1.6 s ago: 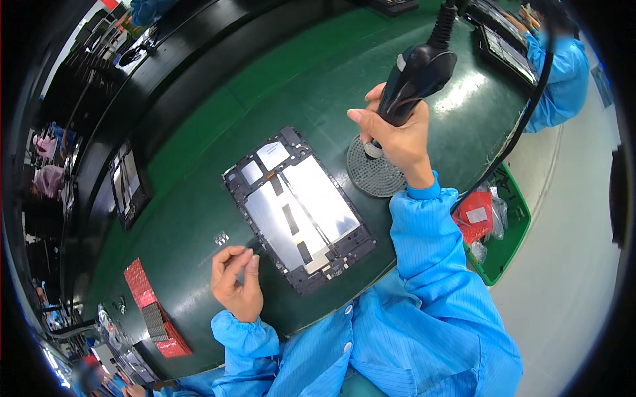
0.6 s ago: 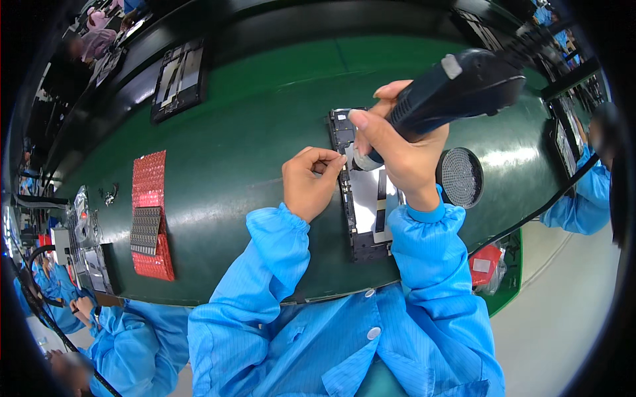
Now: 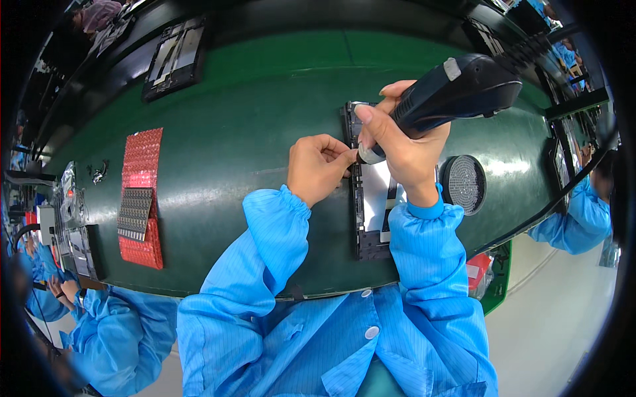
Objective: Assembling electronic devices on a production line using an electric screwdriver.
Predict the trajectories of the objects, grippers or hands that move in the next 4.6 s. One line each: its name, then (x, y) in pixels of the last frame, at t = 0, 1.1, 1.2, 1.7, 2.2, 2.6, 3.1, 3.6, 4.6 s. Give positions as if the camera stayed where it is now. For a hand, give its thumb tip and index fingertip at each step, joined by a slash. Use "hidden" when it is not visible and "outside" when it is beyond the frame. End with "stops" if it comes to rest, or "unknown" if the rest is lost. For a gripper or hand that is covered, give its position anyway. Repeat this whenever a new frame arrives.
black electric screwdriver: (442, 99) (535, 169) (528, 162) (516, 152) (528, 151) (448, 95) (446, 108) (442, 114) (477, 155)
open tablet chassis: (376, 189) (376, 189) (376, 189) (376, 189) (376, 189) (376, 189) (376, 189) (376, 189) (309, 25)
left hand: (354, 154)/(348, 156) (353, 165)/(342, 168) (351, 166)/(340, 168) unknown
right hand: (361, 111)/(379, 94) (501, 150)/(515, 143) (495, 146)/(507, 140) (477, 141)/(491, 135) (473, 134)/(495, 116) (368, 111)/(388, 88) (355, 128)/(379, 101) (354, 130)/(378, 106) (428, 144)/(449, 130)

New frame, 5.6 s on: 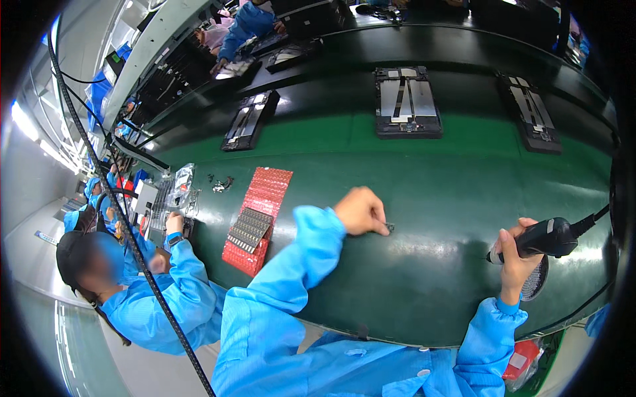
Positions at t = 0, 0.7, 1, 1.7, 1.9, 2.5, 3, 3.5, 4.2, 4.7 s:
black electric screwdriver: (537, 241) (538, 234) (538, 235) (544, 235) (534, 227) (535, 223) (522, 218) (502, 227) (515, 226) (587, 264)
open tablet chassis: (527, 111) (527, 111) (527, 111) (527, 111) (527, 111) (527, 111) (527, 111) (509, 117) (504, 146) (485, 236)
left hand: (387, 232)/(382, 223) (381, 223)/(374, 220) (383, 228)/(378, 223) (380, 234)/(383, 231) (385, 249)/(388, 245) (385, 256)/(400, 257) (428, 226)/(451, 195) (470, 147)/(484, 122) (456, 184)/(475, 156) (425, 299)/(457, 273)
right hand: (503, 231)/(522, 218) (502, 229)/(519, 217) (508, 227)/(523, 216) (515, 224)/(528, 212) (504, 221)/(519, 209) (505, 217)/(526, 202) (489, 230)/(506, 211) (492, 239)/(510, 222) (495, 239)/(515, 226) (562, 241)/(580, 233)

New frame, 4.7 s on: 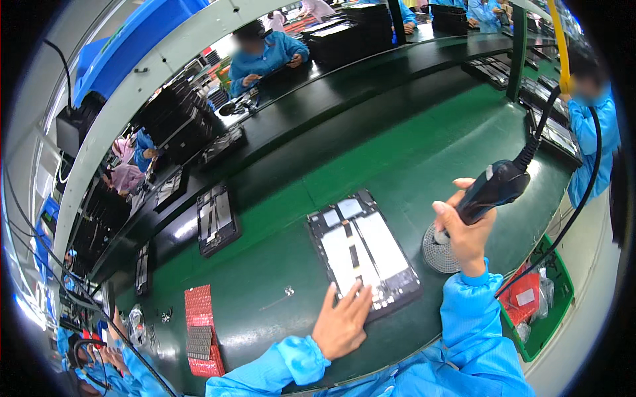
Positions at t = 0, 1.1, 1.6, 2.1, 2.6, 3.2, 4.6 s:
black electric screwdriver: (487, 195) (482, 185) (468, 186) (478, 196) (396, 217) (352, 211) (482, 192)
open tablet chassis: (363, 256) (375, 271) (378, 268) (379, 274) stops
left hand: (359, 330)/(369, 295) (370, 346)/(383, 324) (363, 343)/(379, 335) (323, 310)/(324, 304) (342, 271)/(339, 270) (346, 270)/(336, 264) (340, 271)/(328, 273)
right hand: (439, 205)/(456, 180) (438, 201)/(452, 182) (426, 207)/(439, 188) (432, 208)/(446, 188) (344, 245)/(354, 214) (314, 246)/(317, 221) (442, 205)/(456, 190)

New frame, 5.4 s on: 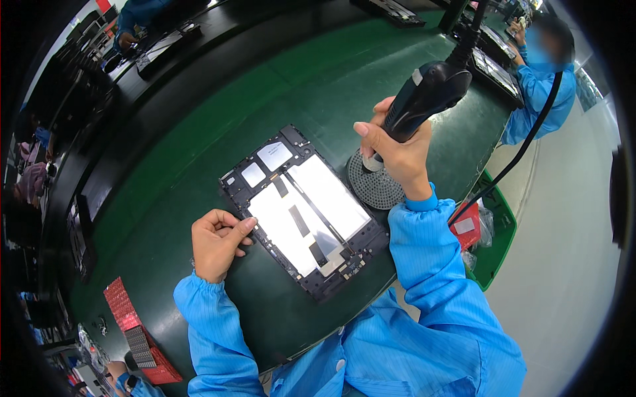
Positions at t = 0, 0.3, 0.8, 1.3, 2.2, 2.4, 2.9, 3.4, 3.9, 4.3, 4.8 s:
black electric screwdriver: (417, 104) (420, 103) (261, 131) (212, 148) (217, 148) (217, 149) (243, 143) (353, 146) (336, 152) stops
open tablet chassis: (303, 212) (303, 212) (303, 212) (303, 212) (303, 212) (303, 212) (303, 212) (207, 130) (112, 174) stops
right hand: (358, 128)/(375, 109) (358, 125)/(373, 106) (232, 181)/(233, 147) (199, 190)/(201, 162) (208, 198)/(200, 167) (208, 199)/(202, 170) (215, 179)/(217, 143) (300, 170)/(315, 135) (287, 186)/(295, 153) (288, 184)/(298, 146) (294, 182)/(298, 144)

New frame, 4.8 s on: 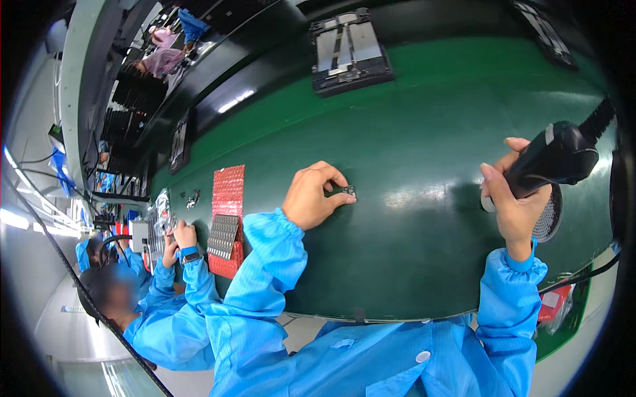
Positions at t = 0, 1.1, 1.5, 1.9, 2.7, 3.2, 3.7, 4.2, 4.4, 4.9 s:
black electric screwdriver: (542, 164) (539, 165) (539, 148) (558, 122) stops
clear strip with small metal brackets: (349, 192) (352, 186) (324, 183) (348, 188) (437, 286) stops
left hand: (350, 199)/(342, 186) (345, 187)/(341, 184) (304, 167)/(301, 164) (337, 186)/(335, 181) (302, 164)/(299, 163) (298, 160)/(296, 157) (298, 159)/(296, 156) stops
right hand: (488, 168)/(506, 137) (481, 177)/(499, 152) (501, 164)/(527, 111) (368, 242)/(361, 206) (409, 328)/(406, 316) (402, 329)/(402, 320) (410, 328)/(418, 321) (412, 323)/(420, 318) (411, 319)/(416, 305) (397, 330)/(417, 292)

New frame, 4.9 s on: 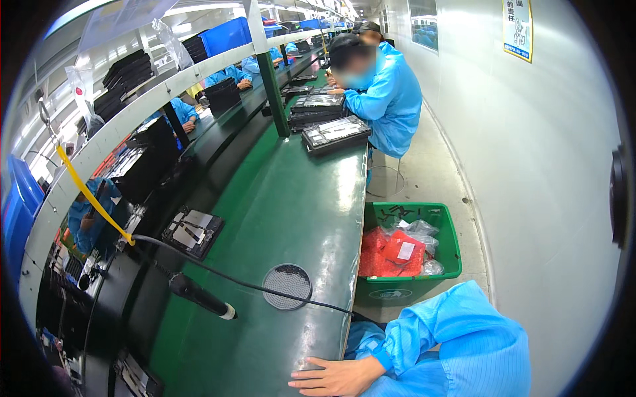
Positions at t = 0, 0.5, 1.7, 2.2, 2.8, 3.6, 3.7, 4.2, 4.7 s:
black electric screwdriver: (200, 296) (200, 296) (200, 296) (200, 296) (200, 296) (238, 292) (239, 296) (235, 314) (234, 311)
open tablet chassis: (193, 231) (193, 231) (193, 231) (193, 231) (193, 231) (193, 231) (193, 231) (171, 274) (173, 288)
clear strip with small metal brackets: (319, 375) (319, 375) hidden (390, 245) hidden hidden hidden hidden hidden
left hand: outside outside outside outside outside outside/(193, 396) (193, 380)/(191, 375) (197, 313)/(176, 293) (199, 324)/(185, 304)
right hand: outside/(300, 392) outside/(285, 372) (293, 369)/(291, 363) (377, 256)/(373, 251) (216, 323)/(210, 290) (227, 321)/(219, 302) (227, 326)/(224, 310) (230, 332)/(227, 316) (227, 326)/(222, 311)

